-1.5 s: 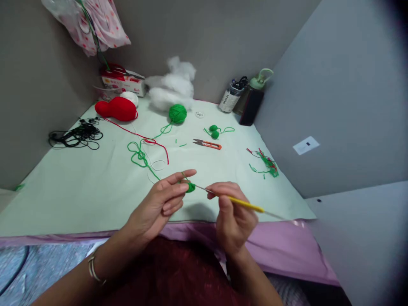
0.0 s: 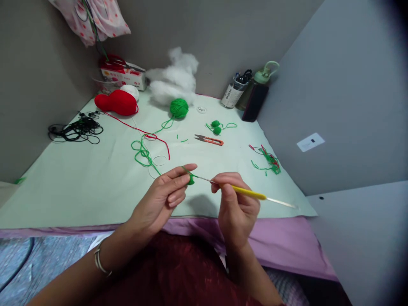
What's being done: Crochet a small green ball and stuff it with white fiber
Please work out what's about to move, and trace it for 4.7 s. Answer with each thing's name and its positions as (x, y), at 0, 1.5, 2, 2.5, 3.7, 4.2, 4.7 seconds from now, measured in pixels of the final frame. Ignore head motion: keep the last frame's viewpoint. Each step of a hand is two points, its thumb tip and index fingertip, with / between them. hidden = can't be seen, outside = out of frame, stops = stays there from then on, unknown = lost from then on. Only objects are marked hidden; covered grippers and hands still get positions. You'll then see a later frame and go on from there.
yellow-handled crochet hook: (244, 191) (217, 224) (238, 192) (233, 183) (234, 203) (236, 189) (240, 185)
small green crochet piece with working yarn: (191, 180) (192, 188) (197, 184) (198, 185) (189, 186) (197, 186) (196, 186)
left hand: (196, 178)/(200, 168) (202, 189)/(199, 167) (202, 184)/(201, 167) (202, 183)/(205, 171) (198, 189)/(201, 172) (201, 183)/(202, 166) (200, 182)/(201, 169)
right hand: (218, 184)/(209, 182) (201, 197)/(193, 189) (210, 185)/(201, 183) (217, 178)/(209, 179) (210, 193)/(198, 190) (214, 183)/(204, 183) (219, 181)/(209, 182)

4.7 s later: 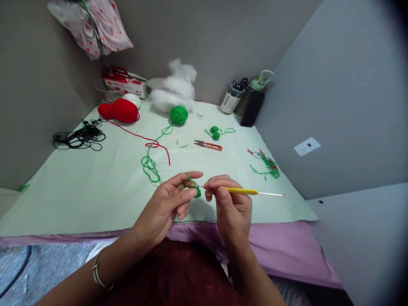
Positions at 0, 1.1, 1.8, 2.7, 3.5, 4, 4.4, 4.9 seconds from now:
yellow-handled crochet hook: (238, 190) (241, 192) (232, 195) (220, 223) (239, 197) (234, 186) (218, 232) (234, 196)
right hand: (218, 186)/(209, 188) (220, 190)/(209, 191) (214, 189)/(206, 189) (206, 200)/(196, 194) (214, 191)/(205, 190) (222, 184)/(210, 190) (199, 204)/(190, 199) (209, 190)/(200, 189)

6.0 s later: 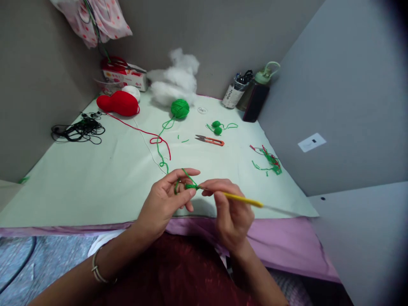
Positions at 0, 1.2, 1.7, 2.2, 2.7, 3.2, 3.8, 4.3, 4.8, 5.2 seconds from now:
yellow-handled crochet hook: (240, 198) (234, 186) (240, 196) (247, 198) (227, 213) (235, 181) (242, 207) (224, 216) (234, 180) (217, 221)
small green crochet piece with working yarn: (191, 187) (198, 186) (190, 186) (194, 183) (198, 190) (197, 188) (194, 184) (198, 192) (196, 187) (192, 188)
right hand: (214, 192)/(203, 189) (215, 180)/(206, 180) (215, 190)/(204, 189) (220, 189)/(209, 187) (207, 193)/(199, 187) (222, 179)/(209, 182) (213, 193)/(203, 188) (206, 194)/(198, 186) (222, 178)/(212, 181) (203, 198)/(194, 190)

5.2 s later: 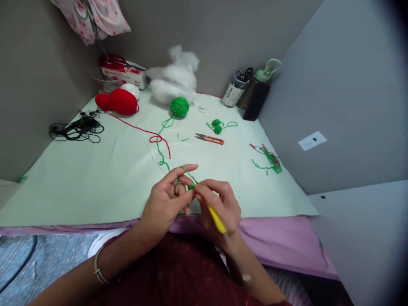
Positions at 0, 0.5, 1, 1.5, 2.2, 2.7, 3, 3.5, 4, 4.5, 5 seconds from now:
yellow-handled crochet hook: (217, 220) (236, 186) (239, 183) (238, 186) (246, 186) (243, 188) (243, 188) (234, 187) (230, 185) (239, 184) (236, 184)
small green crochet piece with working yarn: (192, 187) (198, 187) (195, 185) (199, 187) (196, 188) (197, 188) (197, 189) (199, 194) (199, 190) (194, 189) (196, 186)
left hand: (200, 187)/(198, 168) (202, 185)/(205, 175) (200, 183)/(199, 173) (203, 187)/(198, 162) (202, 185)/(200, 176) (202, 190)/(196, 183) (201, 189)/(196, 185) (204, 190)/(195, 161) (203, 188)/(195, 163) (199, 186)/(193, 163) (199, 183)/(198, 166)
right hand: (203, 197)/(194, 189) (215, 180)/(206, 179) (223, 179)/(212, 179) (219, 181)/(208, 181) (230, 181)/(218, 181) (224, 182)/(214, 184) (222, 183)/(212, 184) (216, 185)/(207, 187) (214, 182)/(207, 183) (220, 183)/(210, 185) (218, 182)/(207, 183)

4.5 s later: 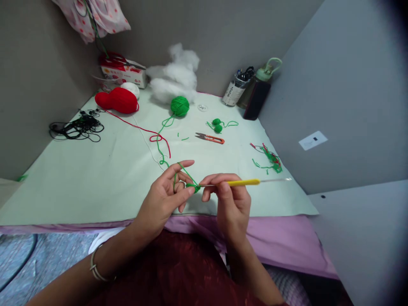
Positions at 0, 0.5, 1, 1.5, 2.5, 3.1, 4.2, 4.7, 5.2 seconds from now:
yellow-handled crochet hook: (240, 183) (237, 183) (242, 189) (234, 175) (243, 185) (222, 204) (229, 206) (234, 186) (238, 180)
small green crochet piece with working yarn: (194, 188) (196, 185) (191, 180) (195, 183) (193, 181) (192, 180) (191, 183) (197, 185) (195, 183)
left hand: (199, 186)/(193, 162) (199, 182)/(198, 165) (198, 178)/(199, 167) (198, 180)/(199, 167) (200, 180)/(198, 163) (201, 179)/(200, 164) (198, 185)/(195, 166) (201, 182)/(202, 166) (198, 180)/(201, 169)
right hand: (220, 182)/(210, 184) (218, 181)/(207, 182) (215, 183)/(206, 180) (221, 173)/(211, 178) (217, 179)/(208, 180) (202, 187)/(194, 181) (205, 193)/(196, 186) (213, 179)/(204, 180) (219, 177)/(209, 178)

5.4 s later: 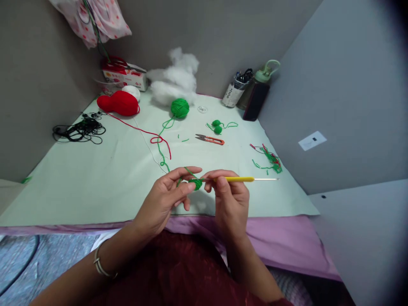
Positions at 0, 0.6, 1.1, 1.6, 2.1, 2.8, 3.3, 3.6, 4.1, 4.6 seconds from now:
yellow-handled crochet hook: (235, 179) (229, 202) (233, 187) (231, 181) (235, 176) (243, 185) (231, 196) (233, 183) (239, 186) (243, 185)
right hand: (216, 176)/(207, 177) (205, 191)/(195, 185) (211, 180)/(203, 179) (214, 178)/(205, 178) (221, 175)/(210, 179) (220, 181)/(209, 182) (209, 187)/(202, 181) (212, 178)/(204, 178) (217, 183)/(207, 183) (219, 182)/(208, 181)

